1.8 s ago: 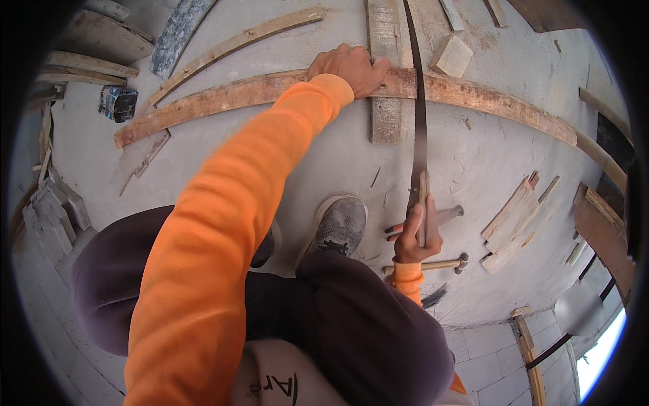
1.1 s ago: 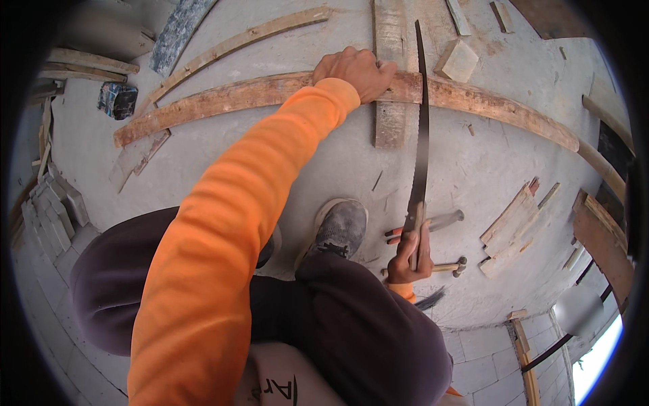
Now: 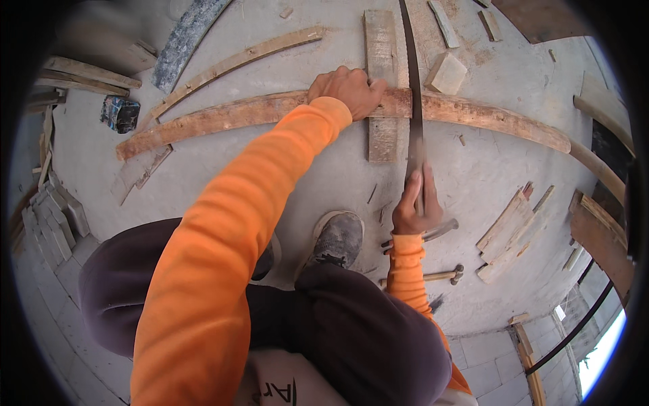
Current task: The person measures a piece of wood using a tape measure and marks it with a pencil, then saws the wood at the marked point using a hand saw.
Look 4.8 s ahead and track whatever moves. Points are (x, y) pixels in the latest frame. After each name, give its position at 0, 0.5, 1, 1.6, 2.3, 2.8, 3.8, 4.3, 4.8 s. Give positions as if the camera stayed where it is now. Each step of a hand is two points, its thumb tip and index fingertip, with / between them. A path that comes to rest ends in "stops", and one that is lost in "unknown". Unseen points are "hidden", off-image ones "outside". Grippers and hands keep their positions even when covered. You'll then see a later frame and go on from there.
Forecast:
hand saw with wooden handle: (417, 114) (416, 135) (420, 155) (418, 85) (416, 130) (412, 120) (415, 101) (413, 88) (413, 84)
right hand: (416, 174)/(429, 162) (415, 201)/(425, 188) (414, 225)/(422, 213) (423, 149)/(432, 136) (417, 199)/(427, 187) (416, 183)/(425, 171) (416, 171)/(426, 158) (418, 149)/(429, 136) (417, 148)/(428, 135)

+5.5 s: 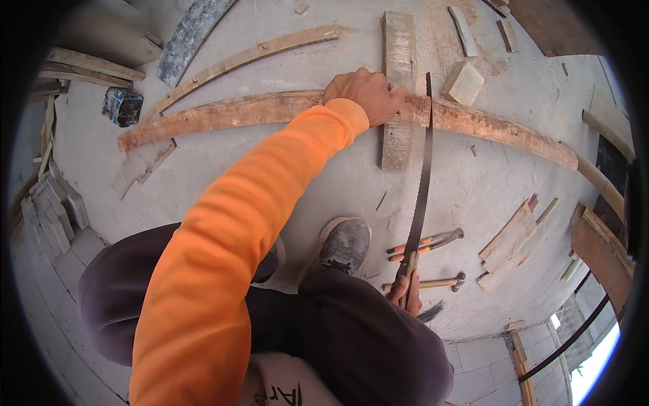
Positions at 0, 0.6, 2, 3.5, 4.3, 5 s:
hand saw with wooden handle: (423, 195) (425, 192) (421, 183) (428, 150) (430, 159) (430, 101)
right hand: (407, 272)/(418, 262) (413, 263)/(423, 252) (410, 256)/(420, 247) (420, 223)/(429, 211) (420, 232)/(432, 221) (432, 164)/(443, 152)

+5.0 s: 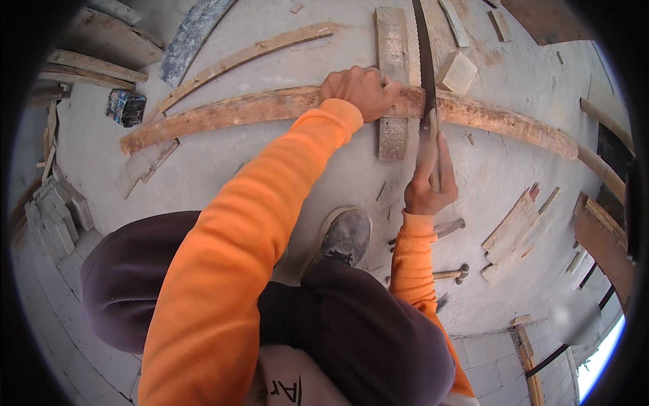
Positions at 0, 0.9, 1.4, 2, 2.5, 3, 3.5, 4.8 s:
hand saw with wooden handle: (430, 93) (432, 132) (429, 148) (435, 98) (436, 103) (433, 109) (431, 120) (425, 156)
right hand: (433, 156)/(445, 144) (422, 203)/(435, 192) (422, 224)/(434, 211) (428, 166)/(440, 153) (433, 175)/(444, 161) (432, 178)/(443, 166) (431, 189)/(441, 176) (419, 225)/(430, 213)

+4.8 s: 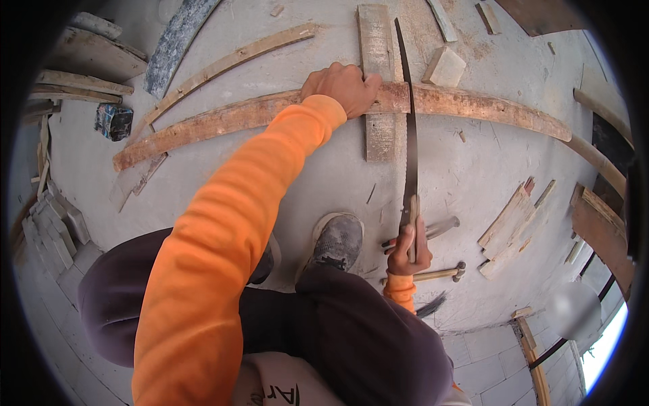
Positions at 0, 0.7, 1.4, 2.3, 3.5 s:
hand saw with wooden handle: (412, 154) (412, 181) (418, 86) (411, 136) (400, 162)
right hand: (409, 224)/(419, 211) (406, 251)/(415, 238) (419, 151)/(429, 139) (411, 213)/(421, 199) (392, 233)/(406, 222)

